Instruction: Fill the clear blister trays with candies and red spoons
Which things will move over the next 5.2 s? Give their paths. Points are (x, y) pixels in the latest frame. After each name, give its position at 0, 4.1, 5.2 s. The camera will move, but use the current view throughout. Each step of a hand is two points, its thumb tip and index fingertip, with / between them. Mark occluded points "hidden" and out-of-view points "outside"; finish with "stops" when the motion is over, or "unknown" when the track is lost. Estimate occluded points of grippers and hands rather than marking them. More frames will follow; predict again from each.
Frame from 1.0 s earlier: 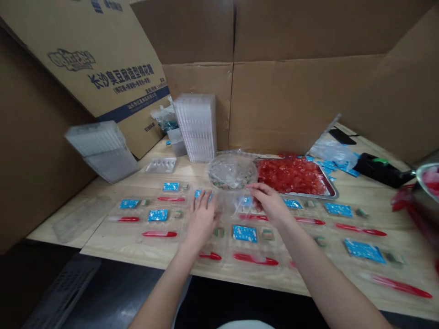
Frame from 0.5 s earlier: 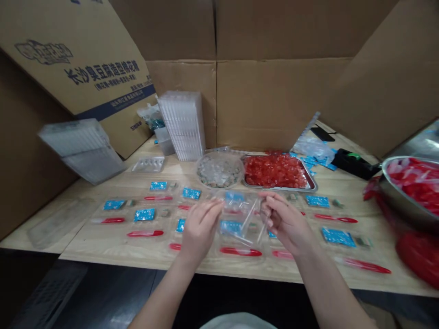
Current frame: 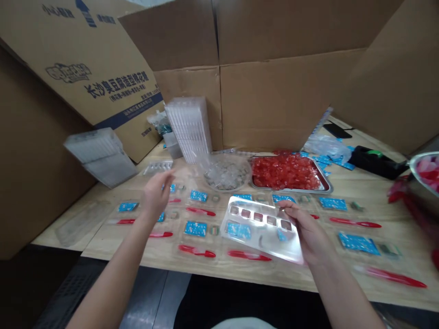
clear blister tray: (262, 228) hidden (272, 251)
left hand: (172, 181)/(176, 173) (139, 220)/(142, 222) (249, 271)/(253, 253)
right hand: (282, 210)/(279, 206) (259, 239)/(256, 233) (326, 242)/(321, 237)

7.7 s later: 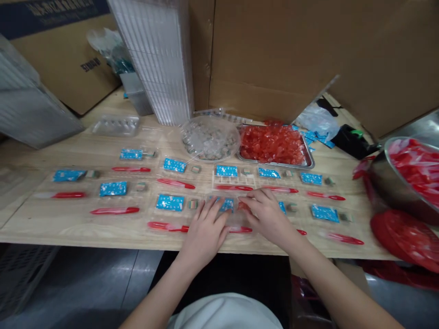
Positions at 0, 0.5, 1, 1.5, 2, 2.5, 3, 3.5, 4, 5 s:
red wrapped candy: (241, 205) (241, 202) (237, 217) (251, 199) (242, 200) (234, 201) stops
red wrapped candy: hidden hidden hidden hidden hidden (261, 161) (231, 200) (229, 205) (230, 200) (226, 200)
left hand: (227, 225)/(232, 211) (227, 226)/(232, 212) (238, 223)/(234, 211) (226, 229)/(232, 220) (229, 229)/(235, 226) (228, 230)/(234, 225) (227, 228)/(230, 225) (227, 227)/(230, 224) (221, 213)/(224, 204) (222, 230)/(229, 228)
right hand: (246, 206)/(239, 200) (240, 205)/(235, 196) (242, 222)/(236, 201) (253, 205)/(247, 203) (245, 188)/(240, 185) (262, 162)/(259, 160) (236, 201)/(225, 197) (229, 204)/(223, 202) (232, 201)/(230, 196) (225, 205)/(221, 203)

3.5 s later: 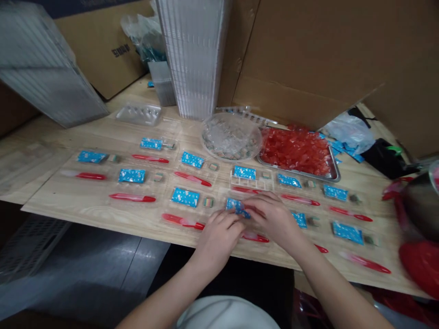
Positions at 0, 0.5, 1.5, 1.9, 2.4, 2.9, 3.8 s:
red wrapped candy: hidden hidden hidden (269, 156) (240, 204) (238, 212) (237, 215)
left hand: (243, 232)/(246, 230) (243, 217)/(247, 208) (239, 234)/(245, 233) (238, 234)/(247, 232) (234, 221)/(237, 208) (236, 216)/(234, 207) (234, 219)/(228, 212)
right hand: (248, 208)/(241, 205) (256, 206)/(253, 201) (243, 208)/(239, 206) (276, 158)/(270, 159) (240, 195)/(240, 200) (244, 218)/(237, 212) (244, 220)/(239, 218)

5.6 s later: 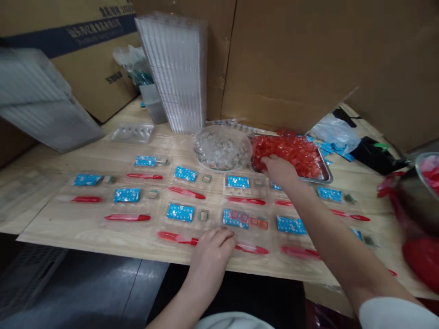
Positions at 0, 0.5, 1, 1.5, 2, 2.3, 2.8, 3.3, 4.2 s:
clear blister tray: (244, 230) (244, 230) (244, 230) (245, 227) (329, 218) (346, 217) stops
red wrapped candy: (263, 224) (265, 223) (266, 222) (267, 221) (377, 219) (383, 217) (376, 215) (367, 213) (367, 213)
red wrapped candy: (254, 221) (255, 220) (255, 219) (256, 219) (360, 217) (367, 215) (363, 213) (358, 211) (358, 211)
red wrapped candy: (244, 218) (244, 217) (244, 216) (244, 214) (339, 212) (352, 212) (350, 211) stops
red wrapped candy: (235, 216) (234, 215) (234, 213) (234, 212) (327, 211) (340, 209) stops
red wrapped candy: (264, 163) (243, 201) (233, 205) (223, 209) (305, 207) (320, 206) (325, 206) (331, 206) (331, 206)
left hand: (235, 247)/(238, 244) (236, 248)/(240, 245) (236, 248)/(242, 240) (236, 247)/(246, 244) (279, 243)/(281, 217) (276, 257)/(288, 242) (264, 256)/(275, 250) (231, 244)/(244, 241) (237, 243)/(246, 230)
right hand: (265, 170)/(261, 167) (244, 202)/(240, 196) (224, 214)/(220, 216) (294, 224)/(286, 204) (392, 217)/(371, 215) (383, 210)/(375, 215) (318, 192)/(313, 187) (265, 157)/(257, 145) (282, 175)/(279, 175)

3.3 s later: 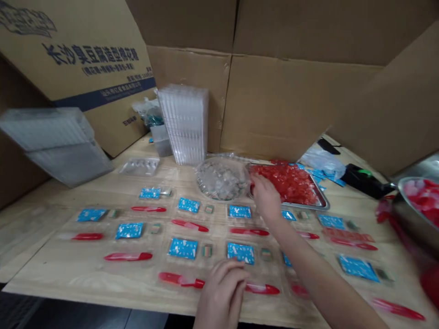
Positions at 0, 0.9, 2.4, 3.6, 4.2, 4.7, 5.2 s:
red wrapped candy: hidden (283, 199) (280, 261) (279, 280) (268, 257) stops
red wrapped candy: hidden hidden hidden hidden hidden (287, 200) (259, 254)
left hand: (238, 284)/(251, 278) (244, 281)/(252, 266) (263, 287)/(270, 280) (275, 288)/(279, 290) (262, 298)/(269, 285) stops
right hand: (261, 186)/(253, 176) (280, 203)/(277, 203) (282, 264)/(278, 265) (284, 282)/(276, 277) (270, 259)/(268, 259) (286, 202)/(284, 198) (261, 255)/(251, 252)

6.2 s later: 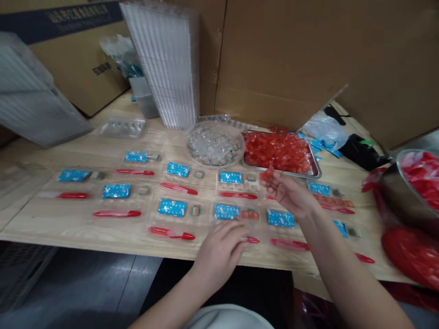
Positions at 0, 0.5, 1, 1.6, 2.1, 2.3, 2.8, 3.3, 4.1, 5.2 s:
red wrapped candy: (269, 173) (255, 207) (244, 212) (241, 225) (242, 228) (244, 214) (231, 215) (232, 214) (235, 213) hidden
red wrapped candy: (265, 178) (241, 209) (229, 246) hidden hidden hidden (213, 228) (222, 230) (226, 213) hidden
red wrapped candy: hidden hidden hidden hidden hidden hidden hidden hidden (250, 161) (229, 212)
left hand: (243, 239)/(251, 230) (233, 216)/(237, 214) (227, 250)/(229, 239) (234, 226)/(233, 224) (235, 233)/(236, 230) (218, 244)/(232, 226) (214, 229)/(220, 215) (226, 225)/(220, 223) (225, 243)/(232, 243) (227, 210)/(219, 206)
right hand: (272, 174)/(266, 175) (259, 206)/(255, 206) (248, 214)/(239, 207) (246, 229)/(236, 217) (250, 230)/(243, 220) (248, 216)/(243, 211) (233, 214)/(234, 215) (233, 231)/(223, 222) (251, 171)/(244, 170) (234, 212)/(234, 210)

